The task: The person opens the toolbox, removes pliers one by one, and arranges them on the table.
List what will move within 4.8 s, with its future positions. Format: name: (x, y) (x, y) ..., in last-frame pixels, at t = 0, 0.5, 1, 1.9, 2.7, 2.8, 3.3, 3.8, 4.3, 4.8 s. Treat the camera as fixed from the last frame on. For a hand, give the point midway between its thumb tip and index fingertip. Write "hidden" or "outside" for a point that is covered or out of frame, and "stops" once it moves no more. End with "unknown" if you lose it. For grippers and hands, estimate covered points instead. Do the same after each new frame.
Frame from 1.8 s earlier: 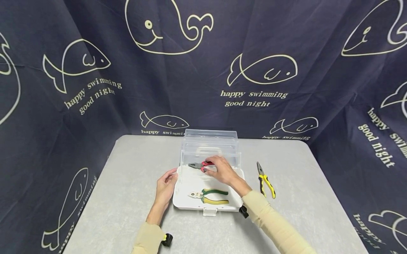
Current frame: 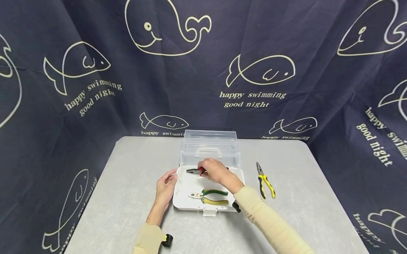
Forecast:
red and black pliers: (202, 171) (203, 169) (208, 167) (223, 159) (237, 157) (239, 156) (247, 156) (253, 156) (261, 158) (266, 160)
right hand: (204, 175) (206, 174) (208, 170) (222, 161) (239, 154) (242, 155) (251, 153) (256, 155) (265, 156) (271, 158)

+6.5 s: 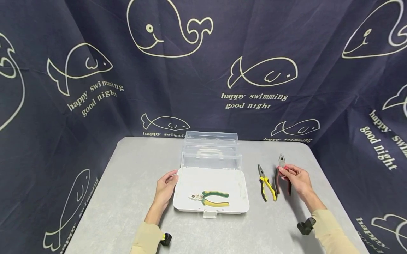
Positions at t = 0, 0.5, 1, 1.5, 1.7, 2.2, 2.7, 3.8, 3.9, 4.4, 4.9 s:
red and black pliers: (282, 171) (283, 175) (280, 177) (277, 178) stops
right hand: (285, 167) (286, 171) (282, 173) (281, 175) (281, 175) (282, 176) (284, 176) (280, 170) (280, 170) (276, 168) (269, 167)

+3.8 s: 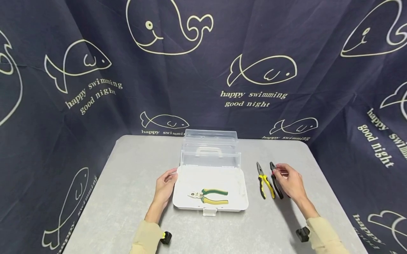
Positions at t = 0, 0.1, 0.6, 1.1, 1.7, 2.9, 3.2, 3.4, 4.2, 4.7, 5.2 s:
right hand: (279, 168) (279, 168) (275, 166) (269, 165) (257, 166) (231, 177) (226, 181) (224, 182) (215, 190) (213, 191) (212, 192)

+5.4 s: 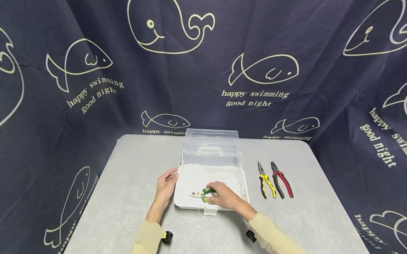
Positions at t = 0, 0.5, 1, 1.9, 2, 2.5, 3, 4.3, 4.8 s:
green and yellow pliers: (207, 195) (208, 195) (208, 196) (208, 195) (208, 195) (208, 194) (210, 192) (223, 183) (231, 180)
right hand: (212, 194) (211, 197) (210, 199) (210, 201) (209, 200) (208, 198) (208, 196) (221, 185) (230, 180)

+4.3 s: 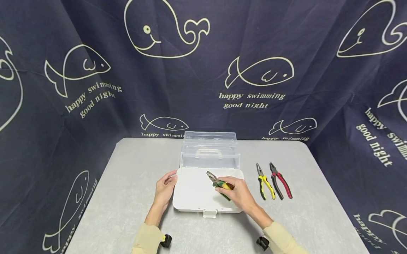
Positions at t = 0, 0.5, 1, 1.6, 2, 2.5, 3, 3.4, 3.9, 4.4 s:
green and yellow pliers: (221, 185) (229, 182) (235, 180) (243, 178) (250, 177) (259, 174) (267, 173) (273, 172) (282, 169) (289, 169)
right hand: (220, 186) (228, 182) (235, 179) (245, 176) (251, 174) (261, 173) (268, 170) (274, 169) (282, 166) (290, 167)

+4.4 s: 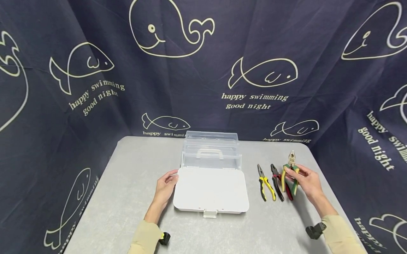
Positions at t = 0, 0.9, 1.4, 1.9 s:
green and yellow pliers: (291, 171) (299, 177) (300, 180) (297, 180)
right hand: (292, 169) (300, 175) (304, 177) (302, 177)

